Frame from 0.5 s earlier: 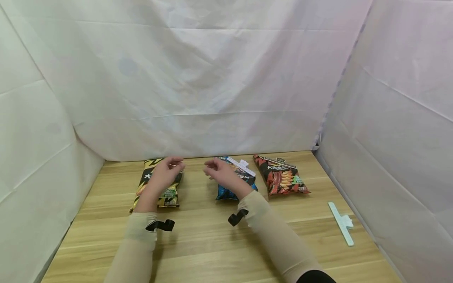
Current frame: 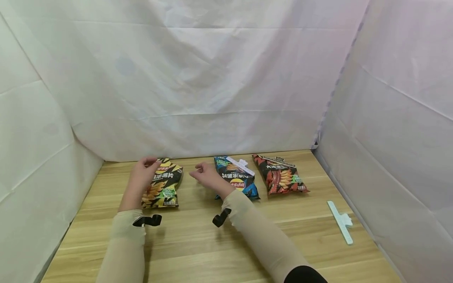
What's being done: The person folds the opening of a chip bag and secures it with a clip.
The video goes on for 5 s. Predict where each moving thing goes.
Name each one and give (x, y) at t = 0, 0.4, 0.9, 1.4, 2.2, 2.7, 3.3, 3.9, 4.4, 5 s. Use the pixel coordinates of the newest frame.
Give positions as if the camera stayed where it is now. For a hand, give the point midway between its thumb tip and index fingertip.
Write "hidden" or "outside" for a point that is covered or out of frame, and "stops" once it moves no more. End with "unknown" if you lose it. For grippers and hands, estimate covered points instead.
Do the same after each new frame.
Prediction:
yellow and black chip bag: (160, 183) (160, 183) (160, 183) (159, 184) (160, 184) (161, 182) (167, 177) (173, 175) (181, 175) (197, 178)
left hand: (157, 159) (149, 161) (142, 164) (140, 167) (143, 167) (149, 163) (151, 159) (161, 156) (169, 157) (185, 162)
right hand: (192, 170) (189, 172) (181, 176) (176, 176) (170, 176) (173, 171) (175, 165) (181, 167) (190, 167) (209, 173)

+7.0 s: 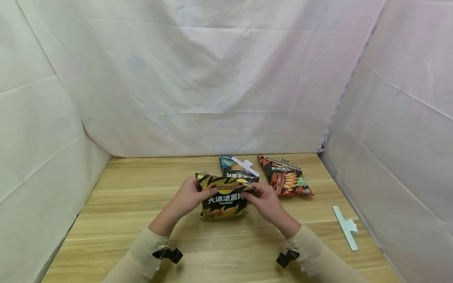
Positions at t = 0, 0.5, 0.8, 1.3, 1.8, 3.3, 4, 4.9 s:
left hand: (218, 188) (218, 193) (218, 188) (215, 185) (220, 184) (231, 189) stops

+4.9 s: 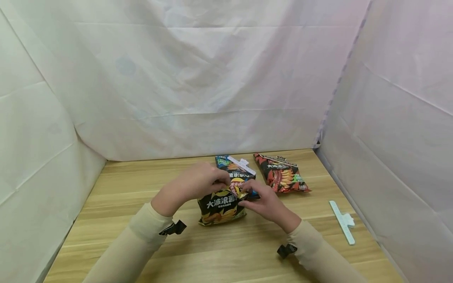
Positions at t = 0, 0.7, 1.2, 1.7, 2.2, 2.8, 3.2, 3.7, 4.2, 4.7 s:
right hand: (241, 199) (232, 193) (241, 197) (243, 196) (244, 194) (322, 195) (348, 214) (352, 218) (346, 226) (347, 226)

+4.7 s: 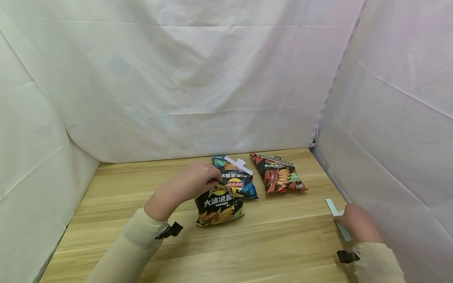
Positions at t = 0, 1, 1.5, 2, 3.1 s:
mint green bag clip: (339, 219) (325, 213) (298, 198) (260, 190) hidden
right hand: (344, 224) (332, 209) (301, 197) (266, 192) unknown

